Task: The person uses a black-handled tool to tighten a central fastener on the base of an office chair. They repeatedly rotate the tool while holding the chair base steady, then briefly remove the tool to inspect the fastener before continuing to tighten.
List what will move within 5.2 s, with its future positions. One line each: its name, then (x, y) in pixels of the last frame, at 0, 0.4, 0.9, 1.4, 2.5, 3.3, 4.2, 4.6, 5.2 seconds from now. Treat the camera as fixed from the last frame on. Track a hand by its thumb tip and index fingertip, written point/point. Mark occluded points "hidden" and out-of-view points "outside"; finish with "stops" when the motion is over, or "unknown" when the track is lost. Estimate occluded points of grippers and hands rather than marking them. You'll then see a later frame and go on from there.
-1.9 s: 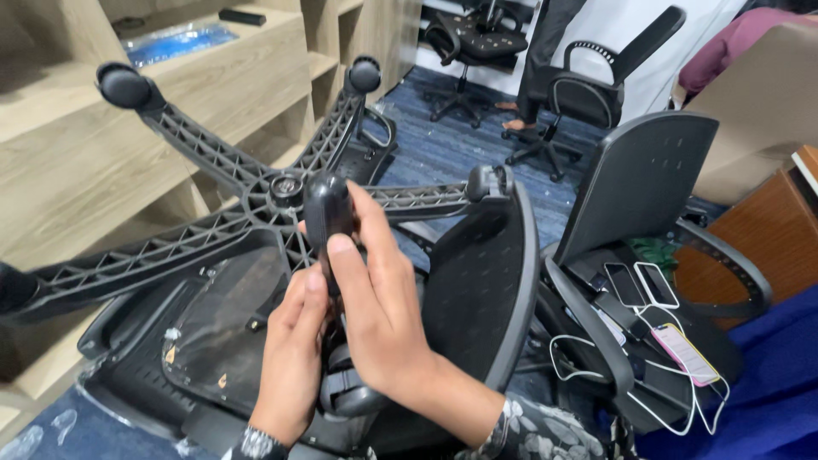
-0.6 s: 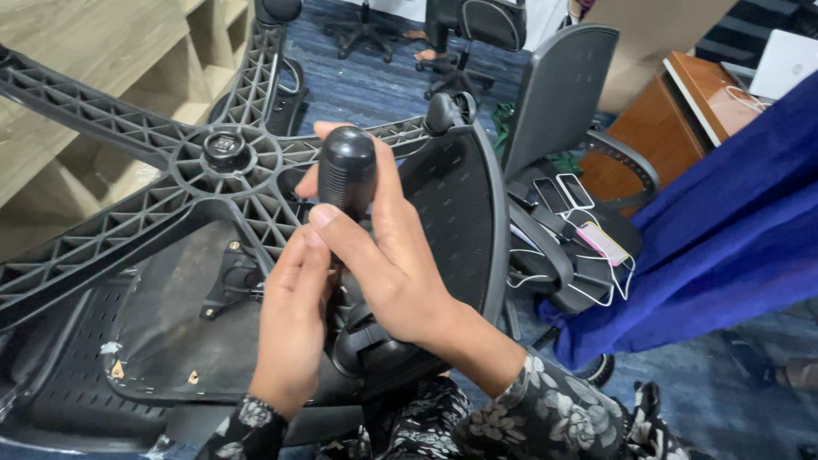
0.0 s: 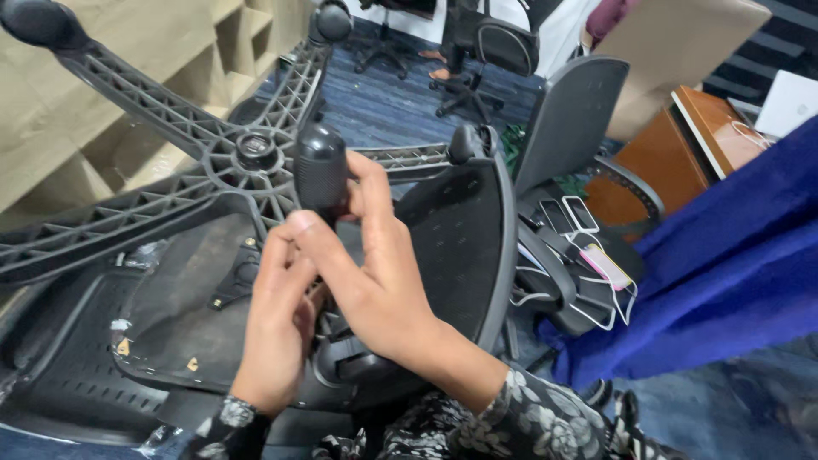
black-handled screwdriver: (321, 198) (292, 207) (299, 216) (293, 227) (209, 219) (185, 220) (207, 196) (185, 193) (215, 210)
left hand: (305, 256)/(315, 226) (280, 245)/(317, 226) (287, 259)/(323, 252) (281, 259)/(292, 262) (207, 280)/(252, 285) (197, 271)/(222, 234) (218, 250)/(262, 240) (192, 254)/(245, 241) (215, 252)/(244, 277)
right hand: (303, 219)/(326, 153) (316, 225)/(311, 179) (311, 245)/(321, 158) (262, 242)/(294, 187) (218, 243)/(227, 170) (171, 252)/(187, 193) (171, 219)/(205, 154) (165, 216)/(181, 143) (179, 229)/(178, 133)

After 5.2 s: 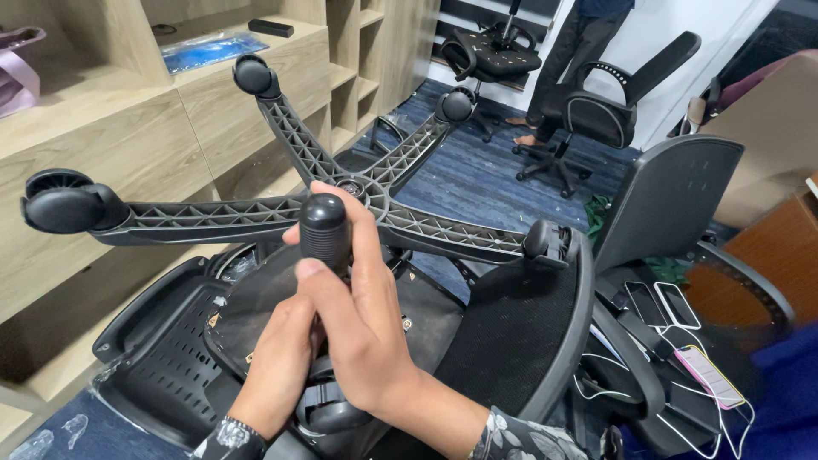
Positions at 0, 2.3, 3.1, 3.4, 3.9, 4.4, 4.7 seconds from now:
black-handled screwdriver: (326, 253) (351, 252) (368, 259) (354, 261) (360, 250) (347, 263) (344, 286)
left hand: (313, 286)/(330, 312) (342, 280)/(375, 298) (345, 287)/(372, 287) (330, 274)/(368, 282) (357, 291)/(356, 276) (355, 302)/(334, 247) (357, 300)/(343, 250)
right hand: (311, 268)/(322, 194) (395, 147)/(394, 126) (332, 240)/(350, 159) (347, 230)/(321, 195) (352, 222)/(342, 178) (318, 271)/(317, 210) (331, 247)/(294, 215)

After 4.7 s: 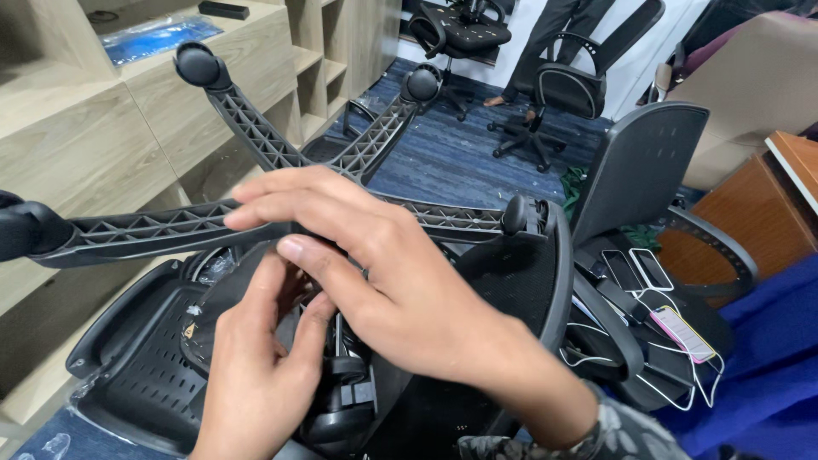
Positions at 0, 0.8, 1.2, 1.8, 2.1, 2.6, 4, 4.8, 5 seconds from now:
black-handled screwdriver: (311, 284) (285, 260) (281, 260) (336, 286) (341, 314) (363, 260) (372, 271) (366, 268) (366, 259)
left hand: (330, 295)/(311, 243) (305, 290)/(271, 233) (298, 287)/(304, 246) (304, 283)/(334, 247) (325, 269)/(365, 281) (384, 278)/(350, 240) (386, 314)/(370, 272) (396, 329)/(362, 280) (396, 329)/(364, 288)
right hand: (285, 244)/(240, 209) (281, 265)/(242, 200) (296, 259)/(238, 196) (297, 294)/(300, 229) (342, 306)/(330, 264) (370, 226)/(346, 194) (387, 262)/(364, 218) (350, 236)/(379, 212) (343, 221)/(366, 196)

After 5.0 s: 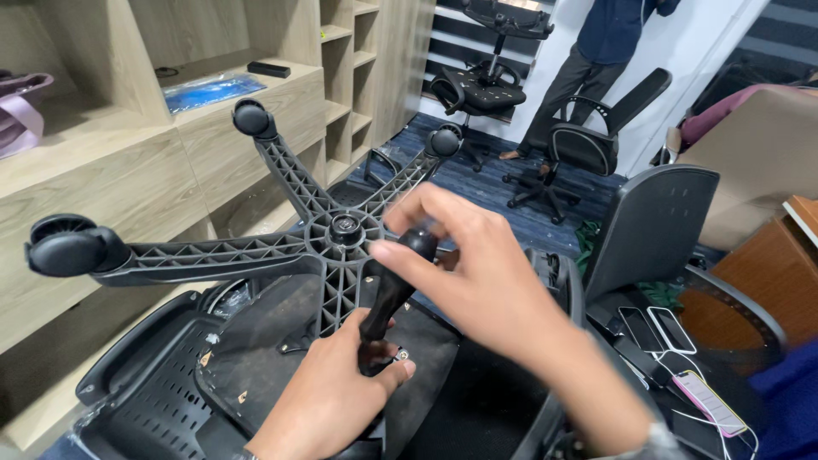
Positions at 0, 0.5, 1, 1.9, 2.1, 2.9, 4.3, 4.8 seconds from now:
left hand: (414, 362)/(385, 323) (416, 364)/(387, 340) (419, 361)/(389, 335) (418, 360)/(391, 331) (417, 359)/(390, 336) (415, 361)/(391, 335) (409, 366)/(391, 342) (415, 363)/(393, 342)
right hand: (378, 258)/(397, 237) (384, 267)/(423, 258) (391, 275)/(417, 259) (396, 300)/(376, 254) (372, 270)/(410, 262) (380, 277)/(411, 258) (374, 259)/(414, 253) (380, 263)/(428, 262)

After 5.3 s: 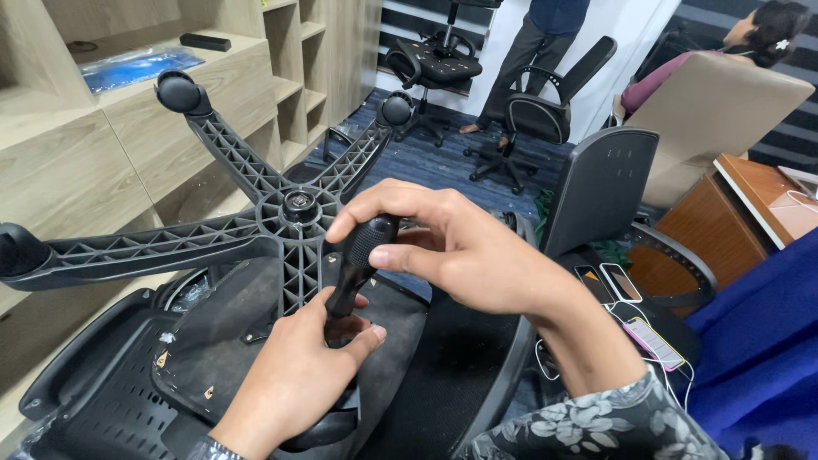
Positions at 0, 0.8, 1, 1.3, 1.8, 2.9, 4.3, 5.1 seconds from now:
right hand: (374, 263)/(336, 234) (364, 260)/(339, 218) (351, 241)/(367, 227) (340, 256)/(351, 213) (352, 257)/(356, 218) (344, 254)/(367, 197) (344, 266)/(377, 233) (359, 275)/(365, 241)

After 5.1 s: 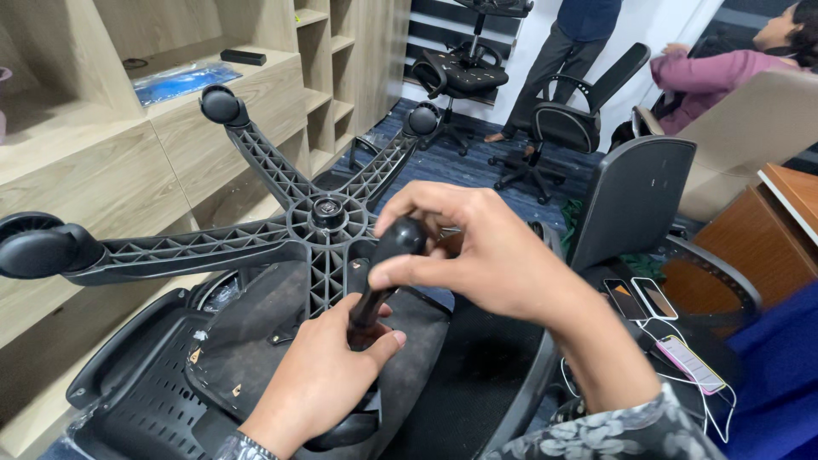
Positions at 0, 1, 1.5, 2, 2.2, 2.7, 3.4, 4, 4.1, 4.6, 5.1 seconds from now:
black-handled screwdriver: (381, 284) (377, 285) (381, 286) (384, 293) (389, 290) (383, 278) (380, 286) (387, 278) (386, 275) (375, 274) (368, 262)
left hand: (404, 333)/(383, 314) (406, 331)/(384, 312) (407, 332)/(386, 314) (407, 333)/(385, 318) (409, 331)/(387, 316) (408, 333)/(386, 318) (406, 332)/(384, 315) (394, 313)/(357, 294) (387, 311)/(358, 293) (399, 313)/(355, 283) (356, 291)/(358, 272)
right hand: (383, 280)/(389, 246) (353, 264)/(377, 237) (393, 298)/(356, 240) (352, 258)/(405, 242) (384, 292)/(381, 230) (379, 259)/(393, 239) (399, 284)/(369, 250) (369, 261)/(405, 238) (382, 284)/(382, 227) (385, 260)/(378, 214) (381, 258)/(352, 212)

